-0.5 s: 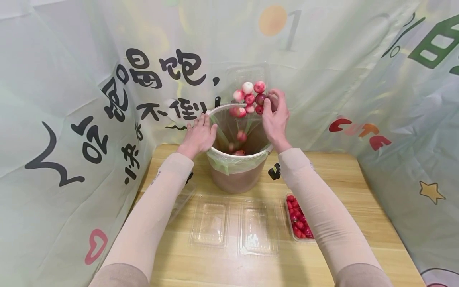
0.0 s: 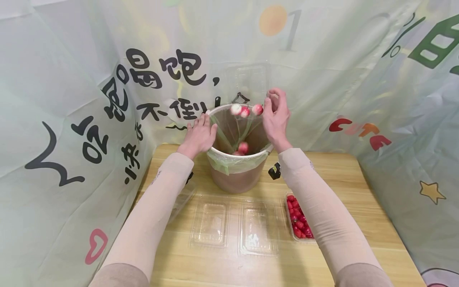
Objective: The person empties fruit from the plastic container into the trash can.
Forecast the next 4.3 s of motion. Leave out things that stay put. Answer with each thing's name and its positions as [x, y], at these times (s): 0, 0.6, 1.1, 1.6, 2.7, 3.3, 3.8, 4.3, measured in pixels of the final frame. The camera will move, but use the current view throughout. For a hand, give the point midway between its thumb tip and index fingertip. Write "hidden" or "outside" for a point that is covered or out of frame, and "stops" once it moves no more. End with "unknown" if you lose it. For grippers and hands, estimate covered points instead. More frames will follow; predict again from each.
clear plastic fruit container: [247, 93] [249, 93] [251, 93] [266, 90] [302, 107] [303, 130] [293, 152] [288, 161]
right hand: [272, 95] [273, 95] [275, 95] [288, 93] [329, 118] [327, 139] [313, 156] [308, 162]

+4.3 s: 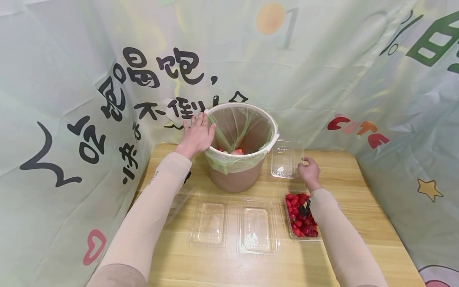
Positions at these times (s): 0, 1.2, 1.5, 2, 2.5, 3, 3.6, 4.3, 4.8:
clear plastic fruit container: [287, 159] [281, 171] stops
right hand: [306, 161] [303, 167] [304, 167] [318, 169] [324, 186] [322, 200] [320, 203] [321, 206] [324, 203]

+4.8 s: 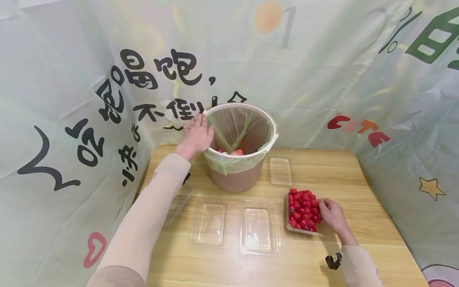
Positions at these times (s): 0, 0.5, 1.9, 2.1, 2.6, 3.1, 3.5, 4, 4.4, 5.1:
clear plastic container for small red fruit: [304, 210] [307, 195] [304, 137] [300, 131] [286, 119] [266, 111] [259, 108] [253, 108] [252, 104] [249, 100]
right hand: [324, 202] [330, 189] [332, 133] [327, 128] [312, 116] [293, 106] [285, 101] [279, 99] [275, 96] [272, 86]

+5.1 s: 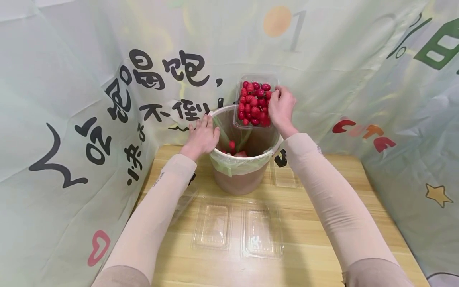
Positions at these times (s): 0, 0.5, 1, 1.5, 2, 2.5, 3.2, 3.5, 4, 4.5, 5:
clear plastic container for small red fruit: [256, 102] [257, 101] [256, 97] [257, 95] [256, 94] stops
right hand: [279, 89] [279, 87] [278, 83] [278, 82] stops

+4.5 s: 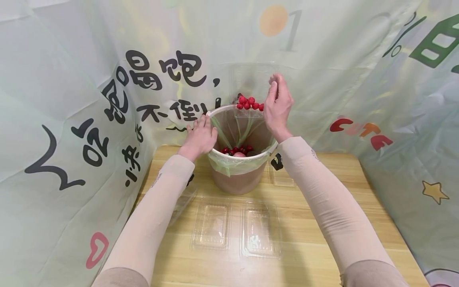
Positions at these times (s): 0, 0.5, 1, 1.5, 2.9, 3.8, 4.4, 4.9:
clear plastic container for small red fruit: [254, 91] [253, 91] [252, 91] [255, 88] [259, 87] [299, 94] [319, 120] [318, 136]
right hand: [276, 78] [276, 78] [275, 78] [279, 76] [284, 75] [327, 83] [344, 111] [342, 128]

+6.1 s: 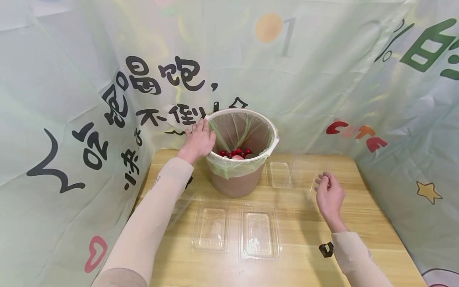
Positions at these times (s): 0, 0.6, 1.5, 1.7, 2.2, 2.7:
clear plastic container for small red fruit: [304, 181] [299, 193] [297, 202] [297, 203] [294, 215] [294, 216]
right hand: [328, 176] [324, 189] [320, 199] [319, 201] [318, 209] [318, 206]

